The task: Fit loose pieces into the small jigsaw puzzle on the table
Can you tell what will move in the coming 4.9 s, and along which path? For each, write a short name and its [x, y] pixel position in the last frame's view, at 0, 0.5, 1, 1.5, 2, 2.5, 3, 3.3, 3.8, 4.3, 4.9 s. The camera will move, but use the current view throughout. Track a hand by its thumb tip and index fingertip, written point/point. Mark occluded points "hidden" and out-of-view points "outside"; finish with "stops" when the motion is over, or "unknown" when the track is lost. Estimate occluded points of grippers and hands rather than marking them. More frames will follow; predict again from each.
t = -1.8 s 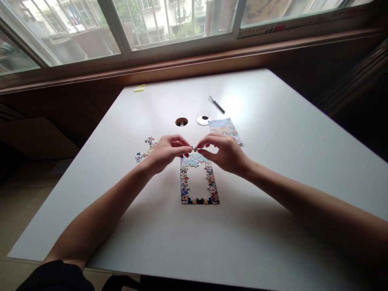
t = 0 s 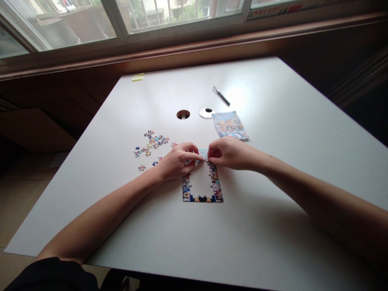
left hand: [195, 161]/[206, 163] [198, 162]/[204, 165] [198, 164]/[203, 165] [197, 163]/[206, 162] [197, 163]/[203, 164] [196, 163]/[204, 162] [195, 163]/[203, 163] [195, 162]/[202, 163] [125, 156]/[124, 157] [124, 160]/[119, 160] [129, 156]/[129, 158]
right hand: [214, 160]/[212, 163] [214, 155]/[212, 158] [210, 158]/[212, 158] [210, 158]/[210, 157] [209, 158]/[210, 156] [208, 159]/[209, 156] [211, 158]/[209, 155] [213, 145]/[218, 145] [216, 143]/[221, 144] stops

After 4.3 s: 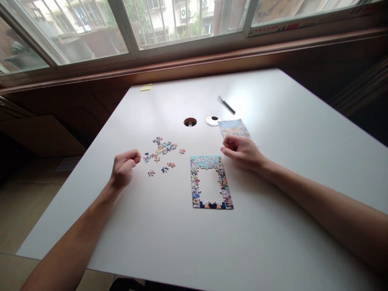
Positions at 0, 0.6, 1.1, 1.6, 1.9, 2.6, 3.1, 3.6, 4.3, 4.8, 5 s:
yellow-green jigsaw piece: [158, 152] [158, 152] [158, 152] [158, 152] [158, 152] [158, 152] [158, 152] [157, 151] [200, 161] [201, 162] [201, 164]
left hand: [136, 166]/[131, 165] [140, 162]/[139, 164] [142, 163]/[142, 164] [143, 163]/[144, 164] [143, 163]/[143, 164] [142, 161]/[143, 162] [139, 160]/[138, 161] [156, 150]/[155, 148] [201, 159]/[198, 157] [203, 160]/[199, 162] [200, 160]/[201, 161]
right hand: [223, 149]/[230, 151] [222, 150]/[230, 151] [222, 150]/[230, 151] [222, 150]/[229, 151] [222, 150]/[230, 151] [222, 150]/[230, 151] [221, 150]/[229, 151] [221, 150]/[229, 151] [208, 164]/[211, 163] [207, 164]/[206, 162] [208, 165]/[207, 162]

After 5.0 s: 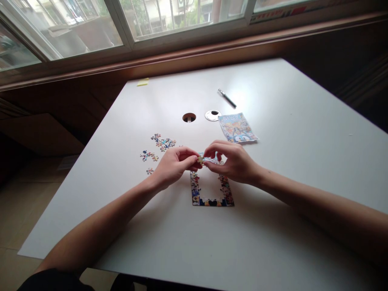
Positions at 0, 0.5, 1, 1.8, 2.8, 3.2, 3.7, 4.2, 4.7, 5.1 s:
left hand: [199, 157]/[200, 158] [192, 168]/[199, 165] [193, 170]/[200, 168] [195, 170]/[201, 171] [197, 171]/[202, 174] [208, 226]/[199, 227] [163, 172]/[161, 178] [172, 163]/[164, 166] [171, 162]/[166, 160] [170, 162]/[175, 163]
right hand: [208, 162]/[207, 159] [205, 168]/[205, 166] [204, 168]/[204, 165] [210, 158]/[206, 159] [209, 159]/[205, 160] [210, 157]/[207, 158] stops

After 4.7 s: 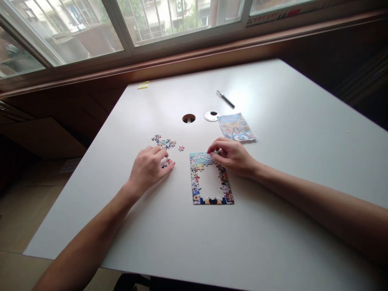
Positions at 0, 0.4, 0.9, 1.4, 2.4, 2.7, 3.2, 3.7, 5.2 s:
red and orange jigsaw piece: [169, 161] [172, 160] [173, 159] [203, 158] [208, 165] [207, 167] [206, 167] [208, 167] [204, 160]
left hand: [171, 162]/[167, 161] [170, 162]/[175, 163] [173, 161]/[173, 162] [201, 159]/[202, 158] [197, 169]/[204, 168] [198, 170]/[206, 169] [199, 170]/[207, 168] [198, 170]/[208, 170] [203, 158]/[197, 159]
right hand: [212, 154]/[209, 155] [212, 154]/[209, 156] [210, 157]/[208, 157] [208, 161]/[207, 160] [215, 165]/[218, 167] [215, 166]/[216, 168] [216, 166]/[216, 168] [215, 166]/[215, 168] [210, 161]/[210, 160]

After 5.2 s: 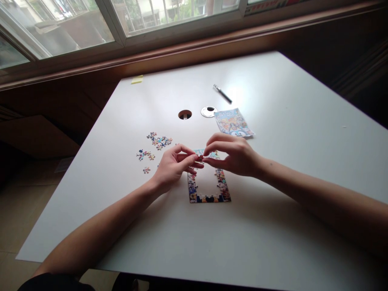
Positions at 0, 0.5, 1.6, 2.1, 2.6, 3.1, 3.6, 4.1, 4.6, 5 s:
red and orange jigsaw piece: [201, 158] [202, 157] [202, 162] [204, 164] stops
left hand: [199, 157]/[193, 158] [196, 159]/[196, 158] [199, 166]/[201, 164] [195, 167]/[202, 166] [197, 167]/[204, 167] [199, 167]/[206, 167] [199, 168]/[206, 169] [199, 169]/[205, 170] [197, 169]/[205, 168] [201, 168]/[203, 170]
right hand: [206, 160]/[207, 159] [210, 158]/[211, 160] [210, 161]/[209, 163] [212, 165]/[214, 166] [211, 164]/[213, 166] [212, 165]/[213, 166] [212, 161]/[212, 163] [211, 165]/[208, 171] [213, 169]/[220, 174] [212, 169]/[219, 174]

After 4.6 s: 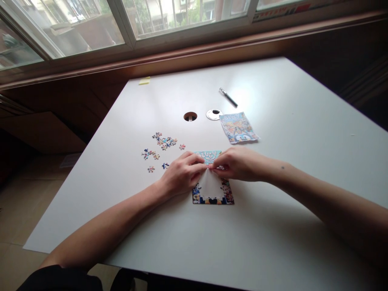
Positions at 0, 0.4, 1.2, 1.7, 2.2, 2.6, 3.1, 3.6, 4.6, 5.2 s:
left hand: [201, 170]/[210, 170] [205, 169]/[207, 172] [150, 147]/[148, 145] [134, 154]/[133, 155] [129, 162]/[125, 162] [132, 163]/[127, 164] [135, 164]/[130, 165] [146, 160]/[146, 160] [156, 161]/[157, 159] [156, 161]/[158, 159]
right hand: [217, 171]/[224, 176] [216, 171]/[223, 176] [235, 160]/[238, 162] [242, 169]/[252, 173] [247, 176]/[257, 182] [248, 179]/[258, 184] [248, 179]/[258, 184] [249, 177]/[259, 181] [246, 175]/[257, 179] [245, 174]/[257, 180]

